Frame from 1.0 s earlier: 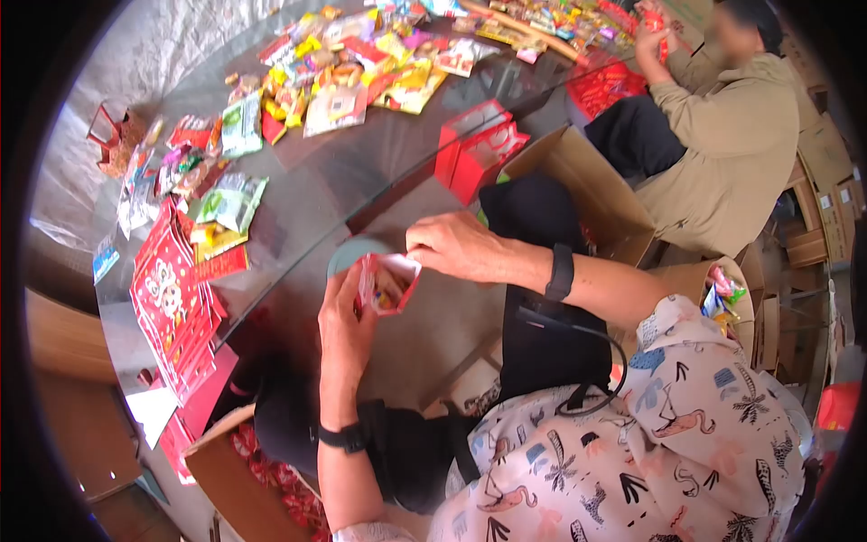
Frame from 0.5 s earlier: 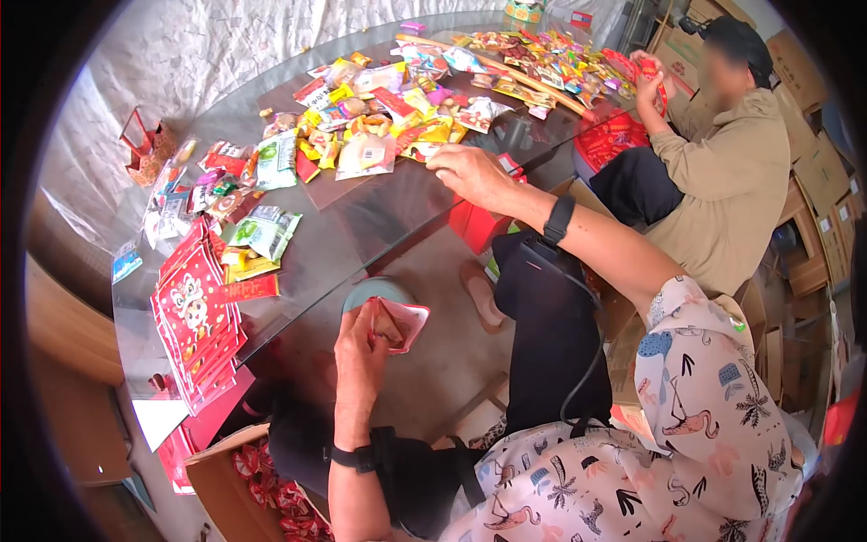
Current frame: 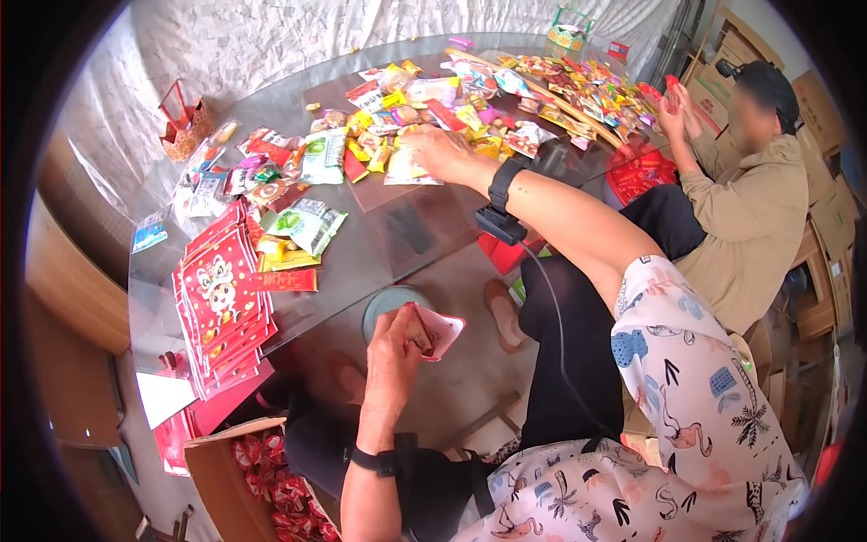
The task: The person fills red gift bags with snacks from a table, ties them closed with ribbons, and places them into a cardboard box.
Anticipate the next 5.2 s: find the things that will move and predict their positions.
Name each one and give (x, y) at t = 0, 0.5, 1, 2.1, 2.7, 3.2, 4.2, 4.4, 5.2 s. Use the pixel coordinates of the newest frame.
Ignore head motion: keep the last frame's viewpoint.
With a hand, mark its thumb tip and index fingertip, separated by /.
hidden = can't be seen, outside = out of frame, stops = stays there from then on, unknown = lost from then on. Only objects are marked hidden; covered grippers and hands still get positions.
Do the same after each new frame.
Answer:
red gift bag with gold ribbon: (433, 332) (426, 330) (423, 326) (427, 328) (463, 348) (407, 225) (387, 150) (374, 151) (353, 155)
left hand: (411, 341)/(409, 306) (403, 342)/(409, 316) (399, 337)/(398, 306) (406, 336)/(400, 301) (365, 461)/(347, 432) outside (373, 180)/(377, 191) (362, 180)/(369, 188) (331, 199)/(341, 198)
right hand: (418, 152)/(405, 144) (410, 135)/(401, 129) (420, 167)/(403, 152) (449, 360)/(434, 342) (474, 325)/(468, 321) (437, 132)/(426, 122) (426, 127)/(423, 93) (421, 145)/(418, 141) (376, 218)/(364, 227)

